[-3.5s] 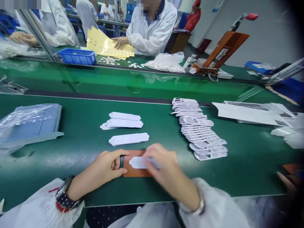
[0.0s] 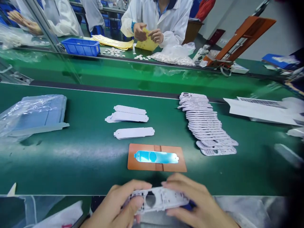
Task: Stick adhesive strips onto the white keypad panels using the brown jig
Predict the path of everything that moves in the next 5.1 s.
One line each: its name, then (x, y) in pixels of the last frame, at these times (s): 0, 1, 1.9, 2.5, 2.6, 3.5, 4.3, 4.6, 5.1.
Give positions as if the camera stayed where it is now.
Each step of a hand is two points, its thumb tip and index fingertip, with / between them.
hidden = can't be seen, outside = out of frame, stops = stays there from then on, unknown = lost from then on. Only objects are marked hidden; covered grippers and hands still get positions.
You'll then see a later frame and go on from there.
blue adhesive strip: (156, 157) (156, 157) (156, 157) (156, 157) (156, 157) (154, 156) (153, 164) (163, 174) (164, 173)
white keypad panel: (159, 199) (159, 159) (157, 159) (158, 159) (157, 158) (157, 157) (153, 168) (163, 180) (164, 174)
right hand: (168, 210)/(160, 188) (174, 164)/(171, 153) (176, 160)/(171, 153) (174, 155)/(171, 155) (168, 156)/(164, 153) (164, 161)/(161, 154) (167, 166)/(163, 168) (174, 177)/(169, 178) (179, 173)/(180, 172)

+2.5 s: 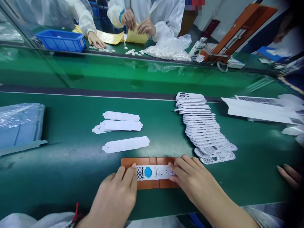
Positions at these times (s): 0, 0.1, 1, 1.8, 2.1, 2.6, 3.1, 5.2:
blue adhesive strip: (148, 172) (148, 172) (149, 176) (147, 185) (158, 198) (159, 203) (155, 201) hidden
white keypad panel: (153, 172) (153, 173) (151, 175) (148, 189) (160, 204) (160, 202) (156, 203) hidden
left hand: (120, 183)/(136, 171) (123, 180)/(137, 167) (131, 180)/(138, 173) (127, 181)/(134, 188) (146, 217)/(146, 190) (141, 217)/(143, 196) (127, 208)/(129, 184) (105, 189)/(118, 169)
right hand: (171, 171)/(167, 169) (164, 174)/(160, 167) (160, 179)/(157, 171) (163, 186)/(158, 189) (172, 200)/(165, 204) (177, 196)/(178, 201) (175, 208)/(181, 187) (171, 173)/(180, 198)

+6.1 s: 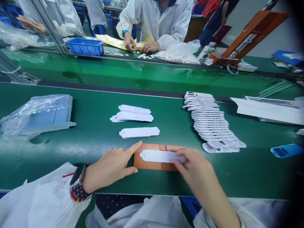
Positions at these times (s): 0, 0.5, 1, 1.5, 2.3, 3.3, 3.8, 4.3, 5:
white backing paper: (161, 156) (168, 157) (168, 157) (168, 157) (168, 157) (175, 158) (197, 156) (221, 161) (296, 176)
left hand: (136, 168)/(140, 142) (136, 167)/(142, 143) (136, 167)/(142, 144) (136, 167)/(142, 144) (136, 167)/(142, 144) (148, 166)/(150, 150) (148, 167)/(148, 146) (136, 170)/(137, 147) (133, 165)/(129, 146)
right hand: (169, 156)/(173, 159) (145, 153)/(143, 160) (145, 153)/(142, 159) (141, 156)/(143, 158) (138, 155)/(142, 158) (151, 152)/(150, 161) (205, 152)/(207, 160) (188, 118)/(185, 121) (183, 146)/(176, 150)

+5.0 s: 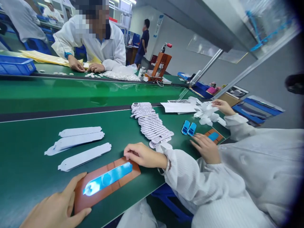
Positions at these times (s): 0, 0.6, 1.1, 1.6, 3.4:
white backing paper: (164, 147) (164, 147) (164, 147) (172, 141) (114, 125)
left hand: (85, 199)/(82, 177) (84, 199)/(81, 176) (85, 202)/(83, 176) (85, 201)/(83, 175) (97, 217)/(111, 215)
right hand: (127, 154)/(124, 160) (172, 144)/(172, 135) (176, 146)/(178, 140) (173, 142)/(174, 135) outside

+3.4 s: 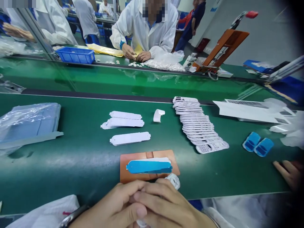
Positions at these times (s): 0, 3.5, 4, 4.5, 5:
white keypad panel: (171, 182) (154, 220) (160, 188) (154, 175) (152, 166)
left hand: (153, 201)/(158, 203) outside/(143, 216) (140, 199)/(140, 202) (127, 172)/(129, 186) (130, 174)/(134, 162)
right hand: (149, 225)/(135, 215) outside/(155, 200) (176, 181)/(173, 181) (174, 182)/(170, 167) (169, 169)/(164, 159)

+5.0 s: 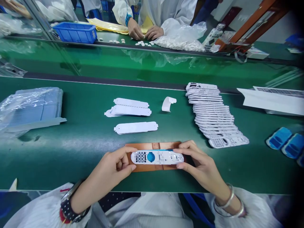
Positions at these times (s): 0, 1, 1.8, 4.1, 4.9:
left hand: (134, 164)/(138, 152) (134, 161)/(137, 154) (137, 161)/(138, 157) (54, 131)/(59, 131) (101, 149)/(108, 151)
right hand: (176, 162)/(172, 152) (174, 160)/(171, 149) (175, 155)/(173, 155) (135, 156)/(135, 164) (133, 155)/(132, 160)

